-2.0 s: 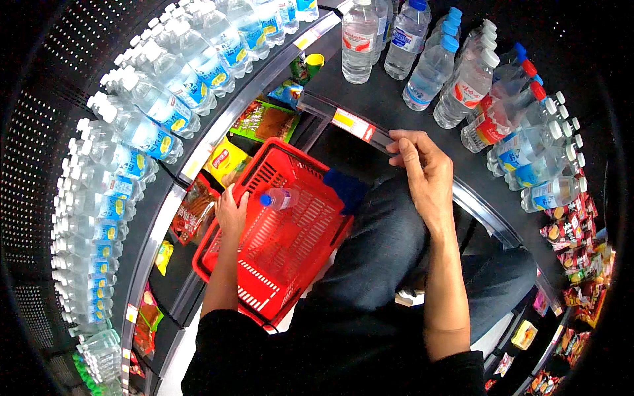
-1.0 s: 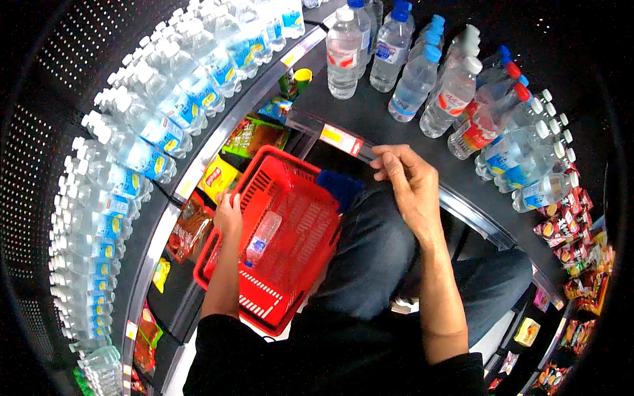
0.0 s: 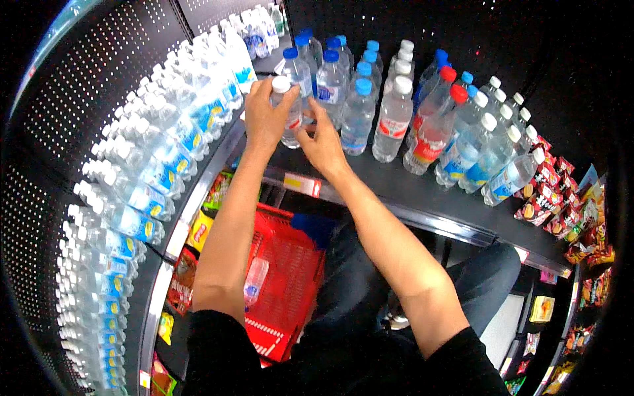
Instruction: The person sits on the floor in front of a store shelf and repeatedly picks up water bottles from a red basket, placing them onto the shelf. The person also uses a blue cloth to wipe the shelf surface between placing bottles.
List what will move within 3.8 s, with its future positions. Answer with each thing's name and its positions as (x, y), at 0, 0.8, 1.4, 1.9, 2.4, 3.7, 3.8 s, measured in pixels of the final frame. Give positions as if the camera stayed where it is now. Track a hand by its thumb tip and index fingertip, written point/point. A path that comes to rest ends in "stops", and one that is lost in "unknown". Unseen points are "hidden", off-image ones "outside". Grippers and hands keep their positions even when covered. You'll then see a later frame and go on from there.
white-capped water bottle with red label: (288, 114) (247, 238) (259, 244) stops
blue-capped water bottle with blue and white label: (331, 89) (331, 89) (331, 89) (331, 89) (332, 90) (247, 237) (258, 247)
left hand: (296, 92)/(283, 85) (233, 228)/(227, 215) (257, 238)/(249, 234) (260, 187)/(249, 176) (341, 67)/(324, 48) (232, 239)/(225, 225) (241, 245)/(234, 233)
right hand: (296, 129)/(313, 100) (257, 241)/(253, 212) (271, 216)/(274, 205) (300, 154)/(318, 125) (314, 148)/(332, 122) (269, 216)/(256, 202) (270, 213)/(259, 201)

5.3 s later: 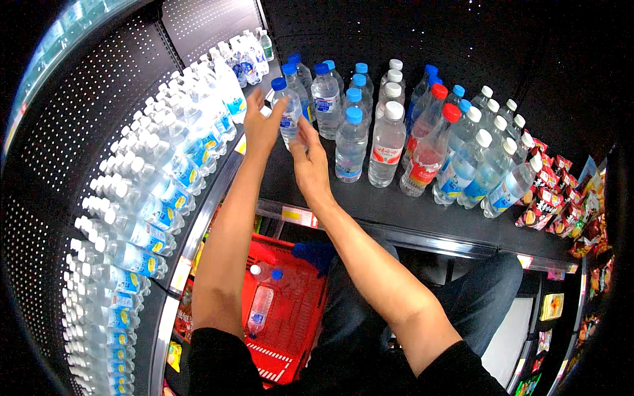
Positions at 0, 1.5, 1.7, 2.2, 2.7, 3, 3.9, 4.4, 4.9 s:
blue-capped water bottle with blue and white label: (287, 112) (293, 281) (297, 279) stops
blue-capped water bottle with blue and white label: (326, 101) (326, 101) (326, 101) (326, 101) (326, 101) (326, 101) (276, 170) (261, 296) (299, 300)
left hand: (285, 99)/(259, 89) (297, 279)/(290, 269) (298, 282)/(295, 268) (295, 271)/(289, 260) (305, 110)/(295, 97) (334, 74)/(306, 58) (262, 166)/(250, 156) (246, 293)/(240, 281) (301, 301)/(296, 290)
right hand: (290, 143)/(303, 120) (268, 211)/(258, 213) (269, 209)/(261, 214) (281, 192)/(274, 190) (306, 163)/(309, 139) (316, 158)/(312, 142) (282, 186)/(288, 156) (261, 241)/(251, 236) (269, 212)/(262, 216)

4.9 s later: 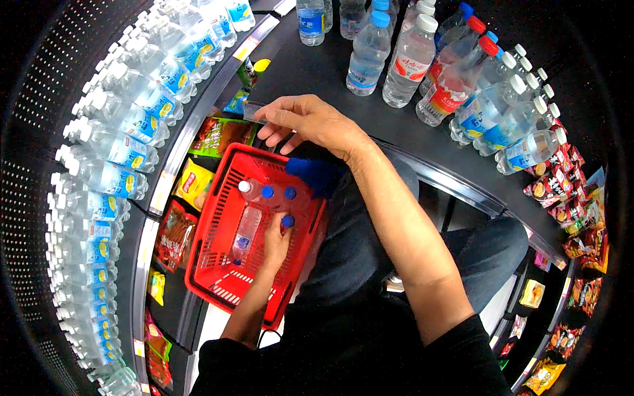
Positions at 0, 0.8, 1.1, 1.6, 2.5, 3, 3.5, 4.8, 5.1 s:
blue-capped water bottle with blue and yellow label: (311, 18) (311, 18) (311, 18) (304, 19) (240, 220) (263, 218) stops
water bottle with light blue cap: (352, 17) (352, 17) (352, 17) (352, 17) (352, 17) (352, 17) (352, 17) (332, 20) (304, 59)
left hand: (291, 225)/(286, 212) (275, 73)/(264, 59) outside (309, 2)/(293, 3) (226, 217)/(222, 207) (268, 220)/(260, 210) (249, 196)/(235, 184) (326, 15)/(317, 5) (290, 56)/(282, 44)
right hand: (266, 111)/(257, 118) (308, 65)/(308, 52) (325, 51)/(326, 41) (324, 56)/(319, 50) (248, 127)/(242, 130) (254, 116)/(251, 126) (278, 85)/(273, 83) (314, 63)/(329, 41) (286, 85)/(304, 50)

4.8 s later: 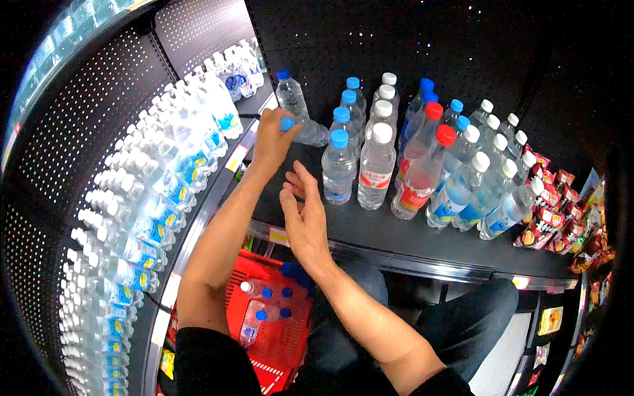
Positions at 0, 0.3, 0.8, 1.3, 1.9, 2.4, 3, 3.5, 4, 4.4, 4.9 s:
water bottle with light blue cap: (306, 131) (280, 186) (230, 309) (255, 326) stops
unlabeled clear bottle with dark blue cap: (291, 97) (291, 97) (291, 97) (291, 97) (291, 97) (291, 97) (291, 111) (225, 199) (258, 336) (274, 331) (268, 335)
left hand: (300, 126)/(291, 117) (268, 185)/(260, 174) (218, 304)/(210, 297) (257, 329)/(251, 323) (234, 272)/(228, 264) (290, 100)/(267, 86) (291, 93)/(275, 95) (187, 186)/(188, 180) (246, 332)/(239, 322) (278, 332)/(269, 324) (312, 294)/(303, 276)
right hand: (288, 192)/(300, 164) (268, 210)/(281, 174) (238, 258)/(231, 256) (245, 246)/(241, 248) (264, 211)/(258, 203) (280, 202)/(268, 195) (283, 200)/(271, 193) (292, 193)/(278, 192) (292, 204)/(278, 204) (311, 202)/(298, 205) (321, 207)/(308, 206)

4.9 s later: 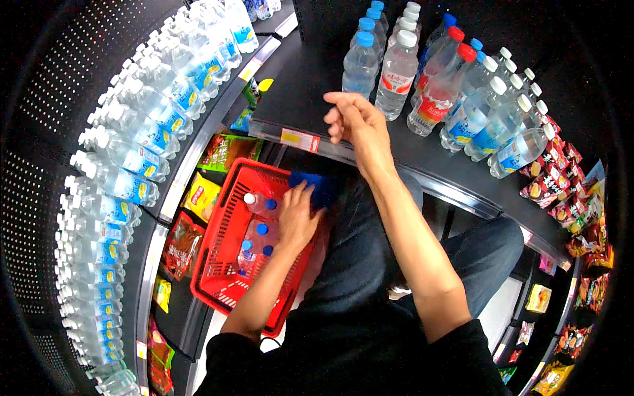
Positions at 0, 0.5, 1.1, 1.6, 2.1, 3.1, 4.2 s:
blue cloth: (313, 188) (309, 176) (320, 140) (236, 99) (313, 108) (310, 54) (291, 85)
left hand: (319, 208)/(311, 188) (303, 177)/(299, 176) (323, 147)/(315, 137) (238, 97)/(229, 96) (318, 123)/(320, 103) (326, 63)/(316, 50) (291, 79)/(286, 73)
right hand: (343, 100)/(329, 99) (452, 142)/(436, 136) (455, 172)/(442, 168) (439, 179)/(426, 177) (441, 182)/(428, 180) (422, 189)/(411, 189) (453, 195)/(442, 194)

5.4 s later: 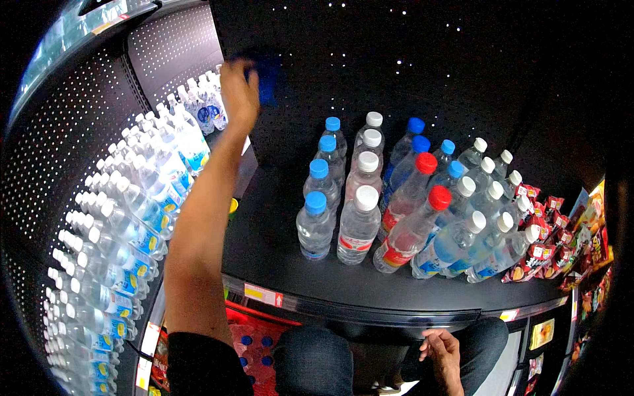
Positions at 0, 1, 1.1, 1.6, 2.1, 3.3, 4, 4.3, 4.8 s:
blue cloth: (262, 79) (270, 174) (261, 177) (265, 255) (237, 366) (293, 360) (275, 380) stops
left hand: (254, 73)/(249, 64) (266, 179)/(271, 170) (256, 180)/(259, 171) (256, 239)/(259, 232) (201, 313)/(222, 304) (300, 346)/(290, 334) (223, 361)/(219, 354) (266, 364)/(257, 351) (274, 359)/(265, 349)
right hand: (435, 333)/(425, 336) (421, 333)/(412, 334) (420, 335)/(411, 335) (413, 339)/(404, 339) (426, 339)/(414, 338) (422, 338)/(413, 335) (301, 367)/(287, 362) (237, 338)/(229, 330) (263, 330)/(260, 323)

